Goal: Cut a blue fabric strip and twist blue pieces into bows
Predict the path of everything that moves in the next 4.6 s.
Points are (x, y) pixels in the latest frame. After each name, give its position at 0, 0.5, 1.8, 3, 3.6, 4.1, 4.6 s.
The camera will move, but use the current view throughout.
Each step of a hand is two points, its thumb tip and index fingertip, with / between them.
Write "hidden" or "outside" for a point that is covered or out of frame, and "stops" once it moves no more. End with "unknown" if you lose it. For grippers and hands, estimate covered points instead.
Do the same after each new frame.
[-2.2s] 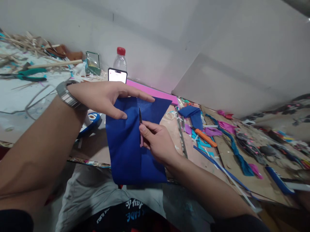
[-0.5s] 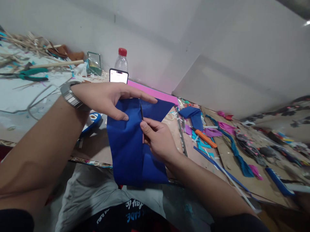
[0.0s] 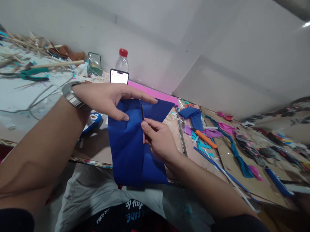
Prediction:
blue fabric strip: (126, 142) (125, 143) (126, 145) (125, 146) (132, 133) (136, 128) (116, 123)
blue fabric strip: (155, 140) (155, 140) (155, 141) (156, 141) (158, 123) (208, 72) (154, 96)
left hand: (133, 122)/(159, 102) (132, 121)/(158, 103) (131, 122)/(156, 104) (131, 124)/(159, 102) (141, 106)/(157, 71) (127, 73)/(125, 71) (115, 63)/(111, 60)
right hand: (139, 121)/(134, 122) (139, 120)/(135, 121) (139, 120)/(135, 121) (140, 120)/(137, 121) (133, 138)/(132, 132) (232, 71)/(223, 74) (167, 97)/(169, 105)

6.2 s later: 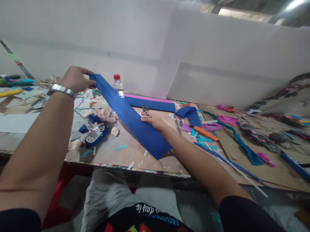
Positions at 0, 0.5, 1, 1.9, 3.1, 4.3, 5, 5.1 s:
blue fabric strip: (131, 119) (127, 124) (128, 124) (126, 123) (128, 125) (120, 122) (123, 123) (123, 124)
pink thread snips: (146, 113) (147, 117) (164, 121) stops
left hand: (98, 84)/(94, 77) (97, 98)/(94, 94) (154, 144)/(157, 136) (145, 127)/(146, 121) (136, 122)/(137, 120) (158, 144)/(158, 133) (150, 142)/(156, 139) (149, 142)/(154, 139)
right hand: (141, 120)/(143, 116) (146, 122)/(148, 120) (163, 122)/(163, 119) (157, 136)/(157, 137) (161, 128)/(160, 126) (161, 131)/(161, 130) (164, 135)/(163, 130) (164, 134)/(162, 129)

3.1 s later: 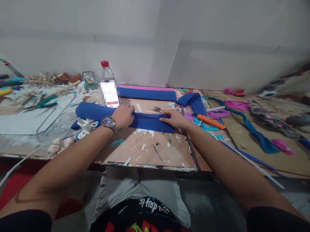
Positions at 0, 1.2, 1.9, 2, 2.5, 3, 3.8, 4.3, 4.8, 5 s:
blue fabric strip: (124, 119) (114, 116) (117, 117) (117, 117) (116, 120) (116, 120) (118, 120) stops
left hand: (132, 114)/(134, 112) (157, 136)/(156, 124) (149, 135)/(155, 131) (147, 135)/(153, 132) (158, 142)/(160, 132) (161, 146)/(162, 133) (164, 144)/(164, 130) (163, 145)/(164, 132) (162, 143)/(162, 131) (161, 141)/(160, 129)
right hand: (160, 119)/(159, 117) (160, 122)/(160, 122) (164, 126)/(162, 121) (164, 126)/(162, 120) (163, 126)/(160, 122) (163, 125)/(164, 125) (164, 126)/(160, 124) (162, 126)/(160, 127) stops

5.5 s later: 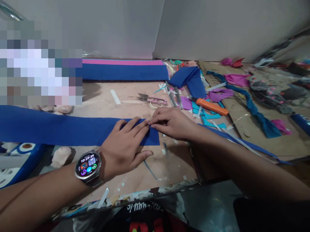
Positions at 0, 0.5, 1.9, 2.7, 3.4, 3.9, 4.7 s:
right hand: (152, 125)/(149, 126) (161, 127)/(154, 129) (157, 128)/(154, 125) (158, 127)/(151, 127) (155, 127)/(153, 131) (156, 127)/(150, 129) (156, 132)/(147, 131)

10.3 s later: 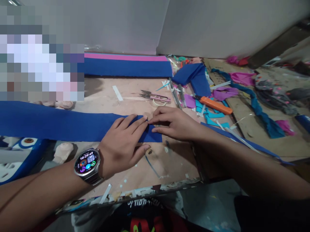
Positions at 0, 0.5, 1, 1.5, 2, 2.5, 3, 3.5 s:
left hand: (149, 144)/(149, 122) (149, 145)/(148, 125) (150, 145)/(149, 124) (151, 147)/(153, 128) (149, 146)/(153, 130) (150, 146)/(149, 125) (151, 146)/(147, 123) (151, 146)/(147, 123)
right hand: (153, 130)/(148, 124) (157, 129)/(154, 130) (161, 132)/(157, 135) (160, 133)/(158, 135) (161, 133)/(172, 138) (162, 133)/(169, 138) (163, 129)/(157, 129) (161, 129)/(154, 133)

